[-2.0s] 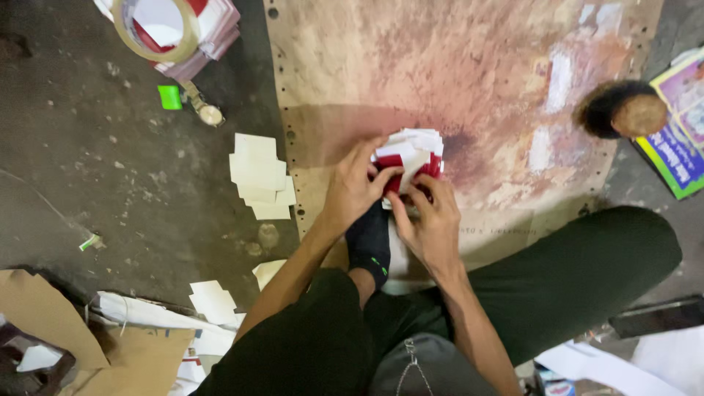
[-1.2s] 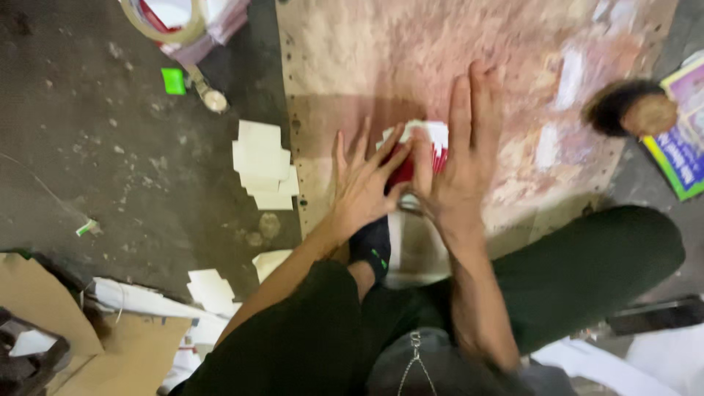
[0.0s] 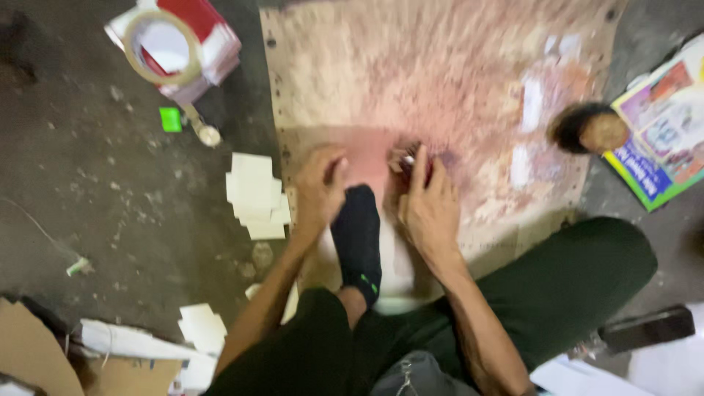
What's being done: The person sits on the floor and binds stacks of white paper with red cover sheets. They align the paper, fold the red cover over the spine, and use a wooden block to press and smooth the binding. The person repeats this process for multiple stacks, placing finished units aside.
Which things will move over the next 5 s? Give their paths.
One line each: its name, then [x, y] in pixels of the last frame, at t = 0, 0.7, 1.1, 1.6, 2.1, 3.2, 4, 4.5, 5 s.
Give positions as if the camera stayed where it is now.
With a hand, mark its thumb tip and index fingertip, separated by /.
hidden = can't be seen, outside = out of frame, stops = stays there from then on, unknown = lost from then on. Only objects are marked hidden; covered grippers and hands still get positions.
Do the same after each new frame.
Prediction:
stack of folded red and white paper: [411, 165] [412, 199] [422, 189] [418, 162] [431, 146] [386, 172] [393, 150] [390, 166] [397, 179]
left hand: [348, 160]/[346, 142] [399, 192]/[400, 171] [422, 206]/[414, 132] [431, 196]/[426, 133] [413, 167]/[422, 135] [388, 186]/[375, 137] [388, 182]/[379, 152] [389, 180]/[383, 152] [383, 162]/[387, 153]
right hand: [416, 196]/[442, 147] [451, 166]/[450, 147] [503, 194]/[461, 135] [484, 195]/[455, 139] [405, 196]/[440, 155] [373, 203]/[404, 142] [394, 185]/[427, 133] [399, 190]/[424, 148] [413, 179]/[434, 143]

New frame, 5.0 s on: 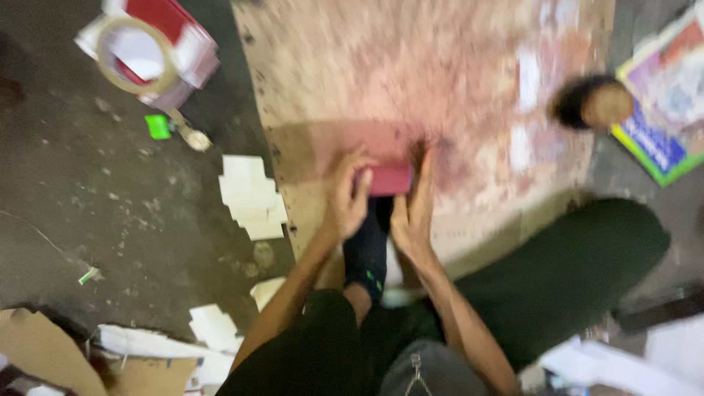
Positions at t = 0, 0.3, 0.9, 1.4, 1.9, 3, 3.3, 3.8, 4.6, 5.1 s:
stack of folded red and white paper: [384, 179] [381, 193] [371, 178] [370, 164] [388, 180] [384, 190] [387, 154] [394, 123] [435, 102] [448, 92]
left hand: [368, 163]/[372, 154] [363, 164]/[366, 157] [367, 190]/[368, 170] [371, 172]/[369, 149] [371, 181]/[380, 164] [379, 175]/[385, 158] [367, 169]/[365, 142] [353, 154]/[368, 127] [426, 103]/[433, 84] [418, 106]/[430, 68]
right hand: [400, 179]/[417, 141] [377, 198]/[402, 155] [388, 198]/[387, 166] [392, 184]/[388, 144] [386, 178]/[396, 151] [397, 166]/[397, 144] [421, 144]/[429, 120] [425, 118]/[449, 69] [409, 131]/[469, 78] [404, 121]/[468, 81]

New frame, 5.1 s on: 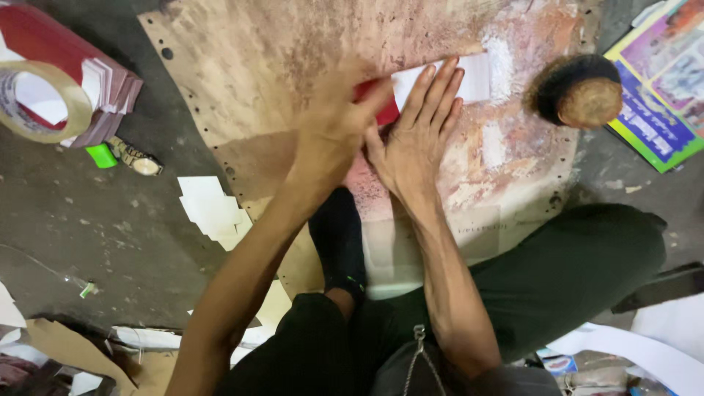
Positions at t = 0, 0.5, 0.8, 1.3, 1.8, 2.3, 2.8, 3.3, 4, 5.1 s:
stack of folded red and white paper: [409, 90] [411, 96] [414, 100] [421, 102] [426, 87] [399, 114] [417, 108] [423, 96] [407, 99] [422, 104]
round wooden block with dark base: [577, 92] [577, 92] [577, 92] outside [683, 89] [433, 111] [493, 99] [490, 144] [440, 79] [446, 145]
left hand: [375, 110]/[382, 68] [386, 123]/[409, 93] [384, 132]/[403, 97] [393, 136]/[405, 105] [403, 130]/[396, 73] [402, 138]/[375, 72] [394, 134]/[379, 74] [401, 130]/[370, 65] [399, 133]/[376, 71] [395, 129]/[403, 75]
right hand: [366, 122]/[432, 75] [422, 90]/[502, 54] [411, 114]/[492, 60] outside [679, 72]/[693, 70] [426, 122]/[464, 82] [464, 102]/[501, 65] [461, 136]/[488, 96] [417, 97]/[446, 59] [447, 121]/[470, 89]

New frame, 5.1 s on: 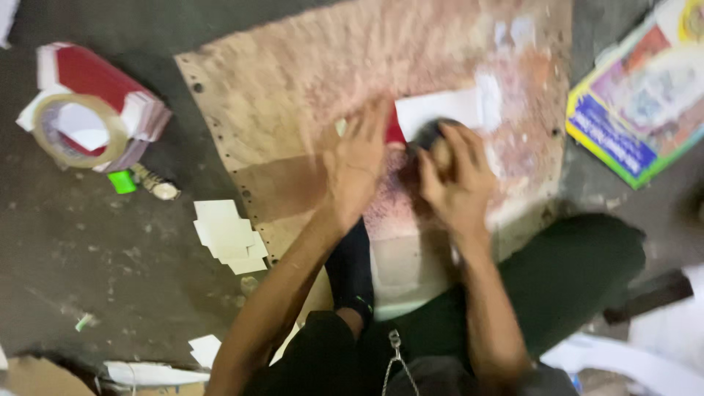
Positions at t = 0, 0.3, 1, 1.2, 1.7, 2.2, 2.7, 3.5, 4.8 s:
stack of folded red and white paper: [414, 119] [397, 120] [401, 110] [396, 117] [412, 122] [254, 101] [235, 105] stops
thin bundle of red and white paper: hidden hidden hidden hidden hidden [422, 122] [440, 107] [635, 121] hidden
round wooden block with dark base: [438, 147] [484, 115] [427, 133] [428, 125] [542, 74] stops
left hand: [391, 140]/[397, 91] [376, 148]/[409, 122] [393, 140]/[365, 90] [393, 143]/[373, 99] [379, 137]/[388, 113] [293, 104]/[268, 65] [399, 124]/[403, 108] [407, 112]/[416, 82] [237, 126]/[194, 87]
right hand: [438, 128]/[456, 99] [474, 121]/[512, 89] [415, 135]/[446, 112] [425, 137]/[457, 116] [417, 147]/[481, 96] [416, 162]/[460, 94] [437, 136]/[493, 87] [627, 154]/[633, 152] outside

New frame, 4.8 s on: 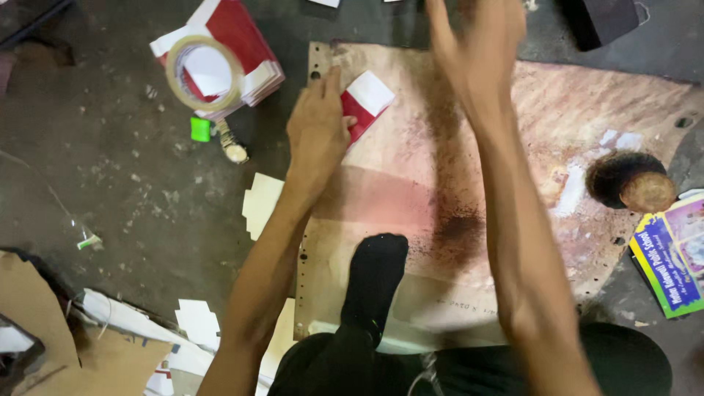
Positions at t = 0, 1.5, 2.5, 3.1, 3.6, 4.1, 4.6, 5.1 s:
stack of folded red and white paper: [359, 108] [374, 115] stops
stack of white paper with red panels: hidden [455, 213] [454, 213] [447, 230] [452, 227] [445, 225] [456, 244] [485, 230]
left hand: [349, 122]/[334, 78] [404, 192]/[399, 173] [429, 222]/[438, 199] [433, 231]/[436, 220] [441, 247]/[442, 231] [449, 241]/[443, 217] [443, 249]/[440, 233] [467, 241]/[466, 222]
right hand: [441, 27]/[454, 7] [466, 221]/[487, 190] [448, 220]/[466, 208] [464, 246]/[460, 237] [475, 245]/[474, 240] [470, 243]/[477, 240] [470, 249]/[478, 248] [485, 242]/[527, 241]

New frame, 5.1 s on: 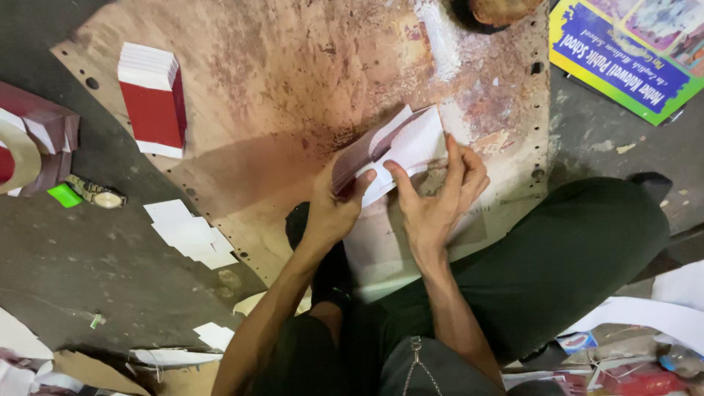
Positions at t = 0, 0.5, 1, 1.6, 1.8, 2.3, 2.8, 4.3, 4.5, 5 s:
stack of white paper with red panels: [387, 154] [399, 149] [389, 142] [376, 150] [379, 141] [375, 149] [376, 142] [374, 158] [377, 150] [375, 123]
round wooden block with dark base: [497, 11] [497, 11] [497, 11] [497, 11] [497, 11] [497, 11] [497, 11] [372, 201] [420, 233] [351, 185]
left hand: [374, 175]/[368, 152] [377, 174]/[374, 148] [365, 193]/[366, 167] [357, 204]/[379, 179] [358, 207]/[373, 185] [376, 191]/[385, 159] [374, 190]/[382, 158] [375, 190]/[333, 137] [371, 188]/[328, 132] [368, 184]/[325, 124]
right hand: [390, 169]/[436, 145] [394, 164]/[404, 154] [394, 161]/[434, 130] [390, 151]/[423, 108] [387, 159]/[417, 114] [419, 148]/[454, 111] [403, 150]/[431, 116] [409, 177]/[425, 138] [421, 188]/[443, 147] [377, 170]/[382, 137]

